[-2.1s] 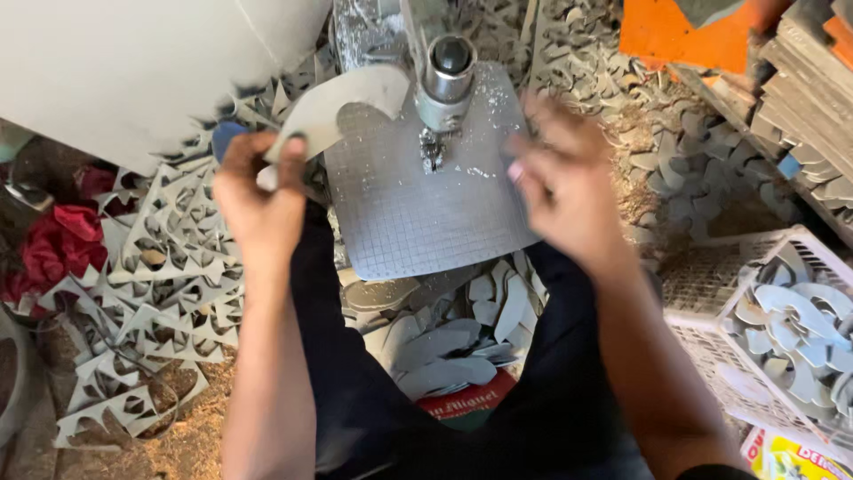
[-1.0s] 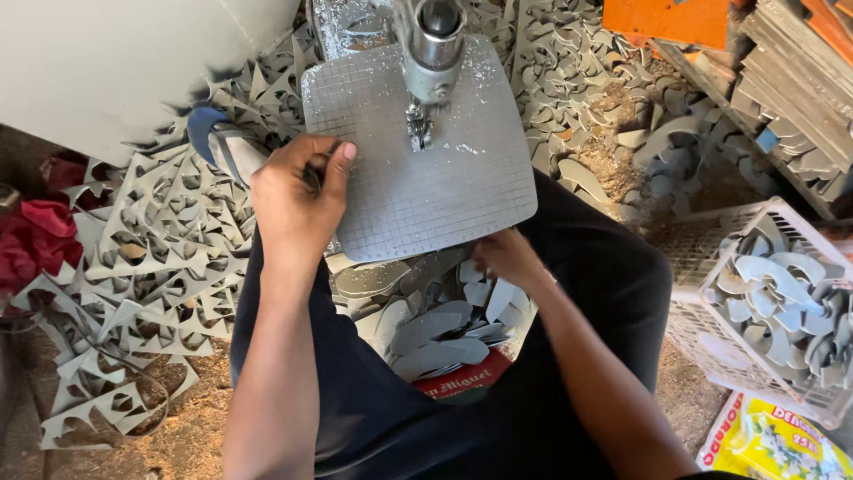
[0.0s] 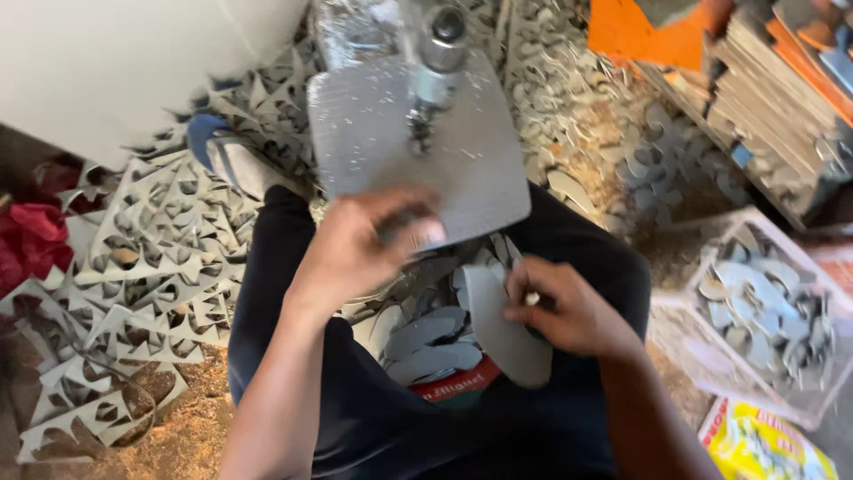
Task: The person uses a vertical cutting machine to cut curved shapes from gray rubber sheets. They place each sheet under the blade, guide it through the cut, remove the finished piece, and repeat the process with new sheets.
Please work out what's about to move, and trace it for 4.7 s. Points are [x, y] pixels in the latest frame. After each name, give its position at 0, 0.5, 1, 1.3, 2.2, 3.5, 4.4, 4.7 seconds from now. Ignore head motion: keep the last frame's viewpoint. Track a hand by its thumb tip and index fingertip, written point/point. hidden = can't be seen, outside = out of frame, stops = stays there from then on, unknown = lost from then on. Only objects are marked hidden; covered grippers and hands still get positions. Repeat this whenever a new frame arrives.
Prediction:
gray curved rubber piece: [501, 324] [453, 208] [434, 196] [437, 191] [430, 171] [431, 161] [421, 157] [423, 156]
left hand: [436, 235]/[429, 207] [406, 213]/[398, 213] [390, 213]/[368, 165] [398, 213]/[383, 169] [395, 200]/[380, 164] [388, 184]/[378, 145] [375, 150]/[360, 120] [375, 147]/[361, 113]
right hand: [507, 314]/[518, 300] [491, 205]/[492, 174] [471, 210]/[469, 164] [480, 205]/[487, 160] [473, 175]/[471, 146] [468, 168]/[476, 149] [455, 182]/[479, 164] [450, 184]/[473, 169]

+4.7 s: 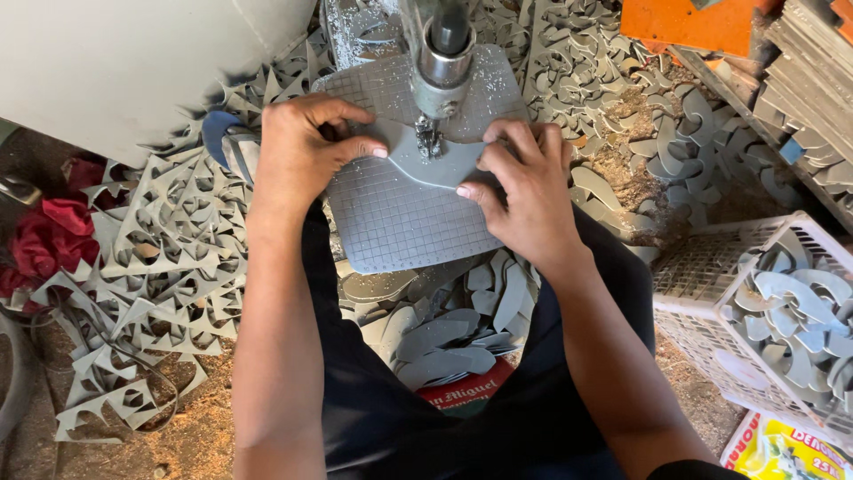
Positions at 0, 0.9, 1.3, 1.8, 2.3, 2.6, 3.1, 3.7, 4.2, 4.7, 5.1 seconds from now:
left hand: [384, 150]/[370, 115] [440, 196]/[387, 111] [430, 200]/[400, 100] [423, 192]/[409, 91] [425, 201]/[408, 125] [428, 196]/[411, 117] [418, 189]/[421, 111] [414, 176]/[412, 109] [408, 166]/[408, 110] [405, 153]/[407, 111] [423, 206]/[399, 142]
right hand: [463, 189]/[487, 173] [466, 209]/[482, 169] [448, 216]/[483, 175] [439, 214]/[474, 181] [429, 211]/[466, 182] [430, 219]/[466, 176] [426, 209]/[462, 128] [417, 207]/[458, 133] [407, 200]/[459, 131] [398, 191]/[457, 143] [442, 200]/[466, 123]

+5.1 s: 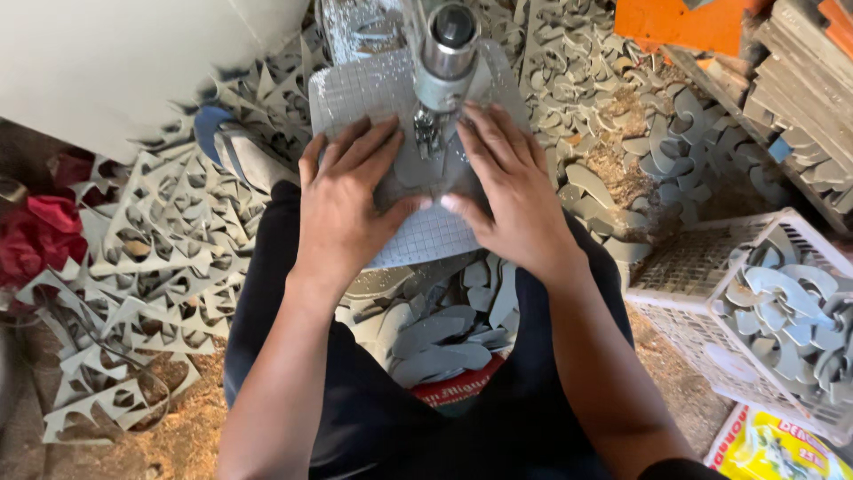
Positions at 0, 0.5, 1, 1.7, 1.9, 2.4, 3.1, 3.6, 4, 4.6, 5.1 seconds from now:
gray curved rubber piece: [426, 144] [426, 136] [425, 130] [422, 121] [422, 117] [414, 95] [339, 125] [386, 254] [708, 166] hidden hidden
left hand: [421, 202]/[397, 137] [419, 180]/[401, 128] [415, 172]/[401, 120] [412, 162]/[406, 124] [412, 159]/[406, 119] [400, 121]/[398, 89] [390, 216]/[373, 205] [441, 305]/[451, 271] [395, 198]/[400, 172] [402, 173]/[395, 169] [402, 171]/[397, 167]
right hand: [439, 196]/[464, 119] [457, 176]/[454, 129] [454, 176]/[455, 127] [453, 168]/[455, 123] [454, 169]/[456, 124] [452, 160]/[456, 115] [543, 172]/[547, 151] [446, 281]/[449, 231] [700, 232]/[772, 208] [447, 312]/[441, 291] [435, 296]/[431, 293]

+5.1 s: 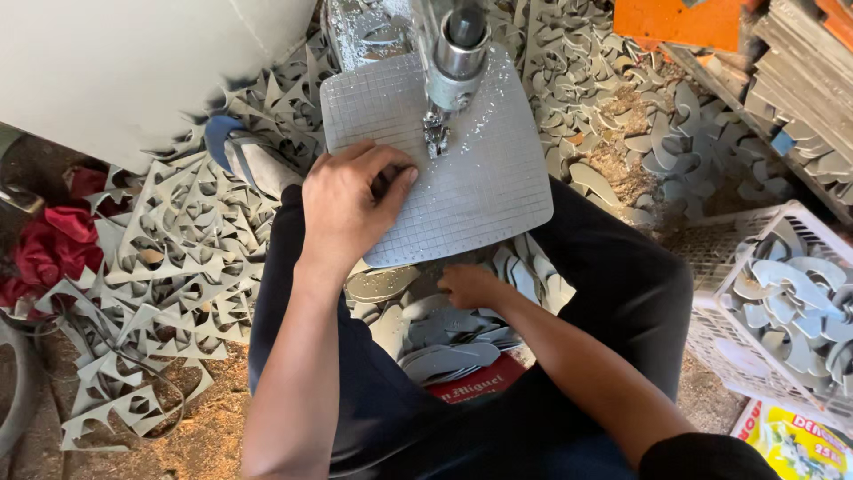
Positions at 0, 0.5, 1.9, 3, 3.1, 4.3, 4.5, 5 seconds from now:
gray curved rubber piece: [443, 320] [483, 186] [468, 180] [464, 175] [465, 174] [453, 167] stops
left hand: [410, 172]/[406, 168] [414, 181]/[411, 174] [437, 210]/[414, 159] [427, 197]/[415, 146] [426, 197]/[415, 145] [416, 178]/[413, 122] [413, 175]/[404, 111] [410, 166]/[392, 103]
right hand: [443, 297]/[439, 294] [531, 189]/[534, 191] [501, 218]/[496, 183] [493, 204]/[500, 182] [493, 205]/[499, 181] [479, 205]/[485, 191] [475, 206]/[482, 191] [469, 204]/[478, 192]

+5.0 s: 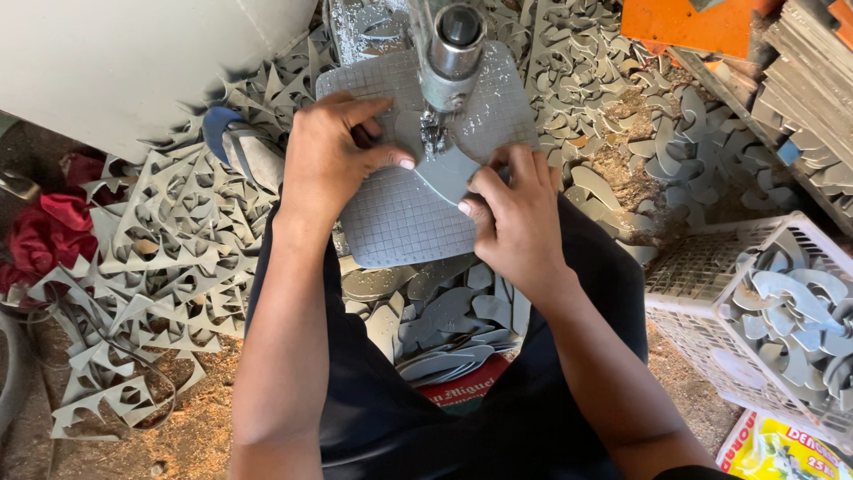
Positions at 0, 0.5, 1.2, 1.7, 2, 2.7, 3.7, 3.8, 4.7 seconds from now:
gray curved rubber piece: [441, 165] [441, 163] [438, 160] [439, 161] [441, 167] [437, 163] [435, 160] [435, 160] [430, 142]
left hand: [408, 164]/[391, 99] [414, 171]/[394, 115] [436, 187]/[408, 123] [433, 182]/[417, 109] [430, 182]/[420, 108] [421, 169]/[407, 101] [442, 208]/[409, 131] [440, 208]/[408, 130] [414, 183]/[399, 122]
right hand: [466, 205]/[476, 193] [461, 202]/[467, 188] [441, 195]/[459, 184] [439, 212]/[455, 180] [447, 236]/[470, 174] [427, 234]/[469, 139] [452, 229]/[468, 144] [451, 226]/[466, 145] [457, 210]/[467, 152]

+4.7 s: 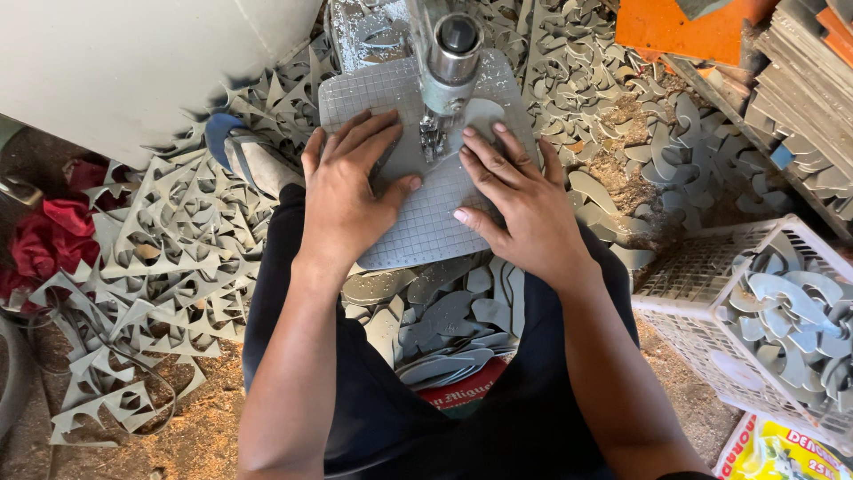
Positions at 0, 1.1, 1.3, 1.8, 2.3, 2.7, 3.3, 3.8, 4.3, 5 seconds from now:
gray curved rubber piece: [429, 147] [430, 135] [430, 134] [400, 88] [356, 181] [689, 166] hidden hidden hidden hidden
gray curved rubber piece: [440, 321] [440, 321] [440, 321] [440, 321] [440, 321] [440, 321] [440, 321] [445, 304] [448, 202] [471, 226]
left hand: [414, 187]/[399, 127] [402, 154]/[389, 116] [402, 151]/[387, 114] [393, 117]/[355, 96] [320, 241]/[311, 222] [426, 222]/[412, 191] [403, 185]/[388, 182] [400, 184]/[389, 186] [415, 222]/[391, 188] [433, 203]/[426, 194]
right hand: [456, 213]/[465, 157] [459, 214]/[463, 167] [459, 215]/[461, 167] [487, 190]/[499, 138] [495, 255]/[493, 216] [724, 203]/[686, 202] [439, 273]/[441, 236] [470, 287]/[474, 290] [492, 240]/[488, 210] [518, 228]/[521, 203]

